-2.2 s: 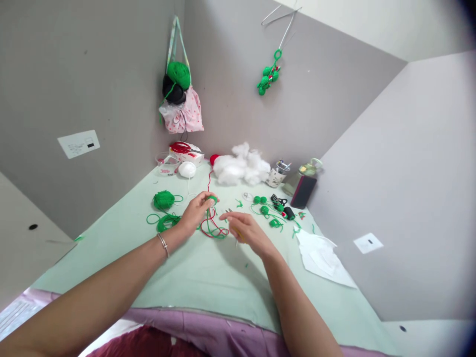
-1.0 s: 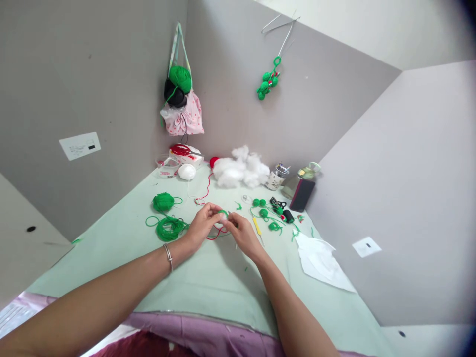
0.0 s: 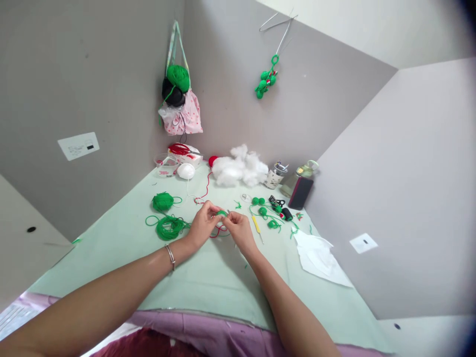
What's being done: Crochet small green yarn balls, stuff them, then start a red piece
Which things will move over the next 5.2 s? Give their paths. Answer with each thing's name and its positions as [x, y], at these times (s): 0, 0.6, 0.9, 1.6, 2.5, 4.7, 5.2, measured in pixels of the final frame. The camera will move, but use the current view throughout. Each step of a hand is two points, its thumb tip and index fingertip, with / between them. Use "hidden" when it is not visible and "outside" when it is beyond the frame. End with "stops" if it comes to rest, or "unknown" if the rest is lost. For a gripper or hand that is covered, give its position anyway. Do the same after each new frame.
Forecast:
small green crochet piece: [222, 213] [220, 216] [222, 213] [222, 214] [223, 214] [231, 223] [232, 222]
left hand: [225, 214]/[220, 211] [222, 209]/[222, 205] [223, 211]/[218, 211] [223, 214]/[216, 213] [226, 216]/[218, 214] [233, 227]/[237, 224] [233, 226]/[237, 222]

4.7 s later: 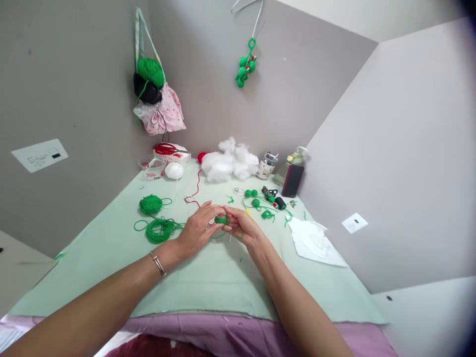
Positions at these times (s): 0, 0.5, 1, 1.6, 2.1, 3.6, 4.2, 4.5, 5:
small green crochet piece: [220, 219] [221, 218] [219, 216] [173, 180] [166, 179] [214, 206] [216, 209] [216, 209] [219, 213]
yellow-handled crochet hook: [248, 212] [248, 212] [248, 212] [248, 212] [248, 212] [257, 199] [259, 200] [258, 201] [255, 202]
left hand: [223, 223]/[226, 219] [223, 222]/[226, 217] [222, 221]/[225, 215] [179, 181]/[176, 178] [171, 177]/[170, 172] [218, 210]/[215, 205] [219, 212]/[217, 208] [220, 213]/[217, 208] [223, 218]/[220, 212]

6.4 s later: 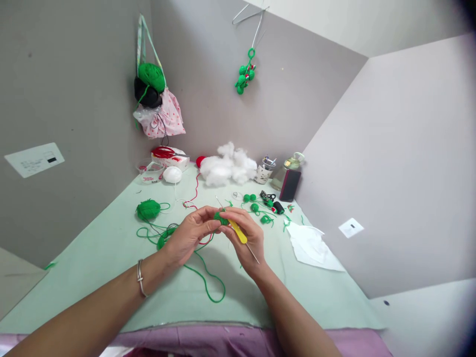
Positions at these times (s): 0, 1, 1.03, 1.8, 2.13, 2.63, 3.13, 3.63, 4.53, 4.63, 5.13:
small green crochet piece: [222, 218] [231, 248] [231, 247] [232, 248] [233, 254] [230, 256] [229, 254] [228, 254] [228, 263] stops
yellow-handled crochet hook: [238, 231] [261, 259] [262, 260] [262, 262] [277, 253] [274, 259] [271, 258] [275, 264] [284, 250] [284, 251] [285, 264]
right hand: [221, 226]/[219, 215] [231, 257]/[243, 254] [232, 256]/[243, 254] [236, 256]/[242, 254] [257, 247]/[247, 243] [254, 247]/[248, 251] [254, 250]/[247, 246] [250, 251]/[245, 247] [266, 252]/[252, 254] [266, 252]/[251, 254] [257, 262]/[243, 264]

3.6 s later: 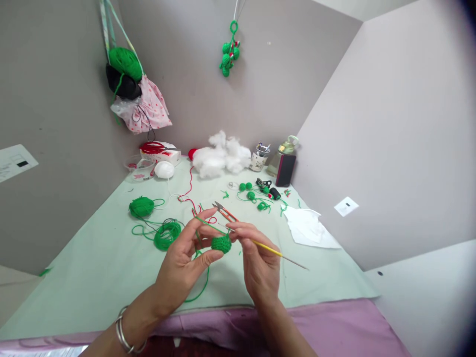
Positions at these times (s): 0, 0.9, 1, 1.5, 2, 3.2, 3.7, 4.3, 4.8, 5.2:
small green crochet piece: [221, 244] [222, 252] [222, 252] [220, 251] [221, 246] [227, 258] [223, 255] [227, 258] [221, 256] [226, 256]
yellow-handled crochet hook: [268, 249] [276, 235] [276, 235] [277, 248] [263, 280] [269, 295] [286, 256] [273, 256] [263, 264] [274, 268]
left hand: [221, 248]/[214, 213] [223, 253]/[224, 222] [223, 252]/[224, 219] [219, 253]/[226, 247] [225, 247]/[215, 218] [231, 256]/[224, 219] [226, 257]/[219, 216] [227, 257]/[229, 222] [224, 255]/[218, 212] [223, 252]/[228, 223]
right hand: [243, 238]/[237, 235] [259, 238]/[244, 241] [258, 238]/[243, 242] [250, 249]/[235, 252] [236, 254]/[224, 248] [240, 263]/[233, 257] [263, 250]/[252, 252] [248, 249]/[241, 248] [237, 256]/[228, 249] [244, 253]/[237, 249]

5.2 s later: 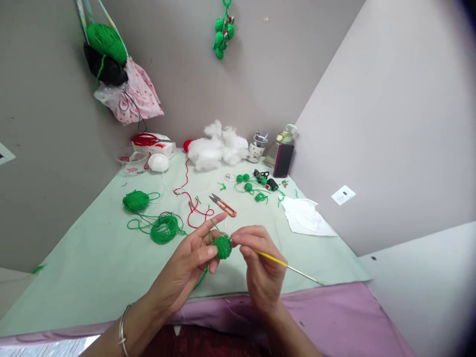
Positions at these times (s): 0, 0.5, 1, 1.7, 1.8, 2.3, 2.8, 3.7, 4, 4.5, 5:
yellow-handled crochet hook: [271, 258] [261, 240] [270, 239] [276, 239] [276, 244] [255, 303] [279, 268] [279, 269] [266, 239] [272, 276] [271, 242]
left hand: [219, 244]/[224, 214] [222, 248]/[227, 218] [231, 253]/[228, 214] [227, 254]/[228, 220] [225, 252]/[228, 222] [226, 245]/[223, 218] [224, 246]/[224, 214] [218, 238]/[221, 213] [219, 240]/[223, 215] [219, 237]/[223, 225] [224, 240]/[220, 213]
right hand: [241, 244]/[233, 240] [250, 240]/[239, 240] [252, 237]/[241, 238] [253, 241]/[237, 248] [249, 243]/[234, 251] [232, 258]/[220, 254] [247, 253]/[238, 247] [253, 257]/[240, 250] [257, 237]/[245, 238] [246, 254]/[234, 248] [251, 237]/[238, 237]

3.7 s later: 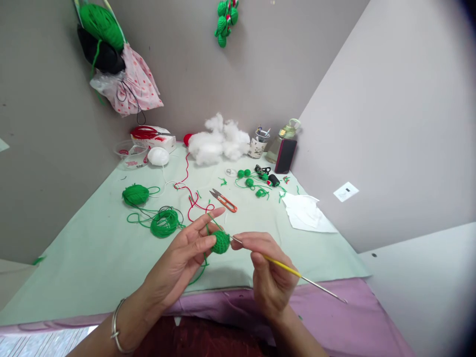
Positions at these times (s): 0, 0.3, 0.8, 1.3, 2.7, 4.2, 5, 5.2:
small green crochet piece: [220, 242] [223, 245] [217, 235] [223, 240] [220, 241] [217, 248] [216, 251] [214, 255]
yellow-handled crochet hook: [281, 265] [268, 234] [273, 271] [272, 237] [280, 229] [282, 244] [271, 232] [275, 234]
left hand: [219, 233]/[222, 208] [220, 234]/[224, 209] [220, 231]/[223, 220] [224, 235]/[221, 207] [222, 241]/[220, 206] [222, 247]/[219, 206] [217, 250]/[224, 214] [215, 245]/[230, 222]
right hand: [254, 251]/[241, 245] [259, 232]/[246, 233] [247, 249]/[235, 242] [253, 232]/[239, 232] [258, 230]/[244, 235] [253, 242]/[243, 240] [258, 231]/[250, 237] [261, 235]/[252, 239]

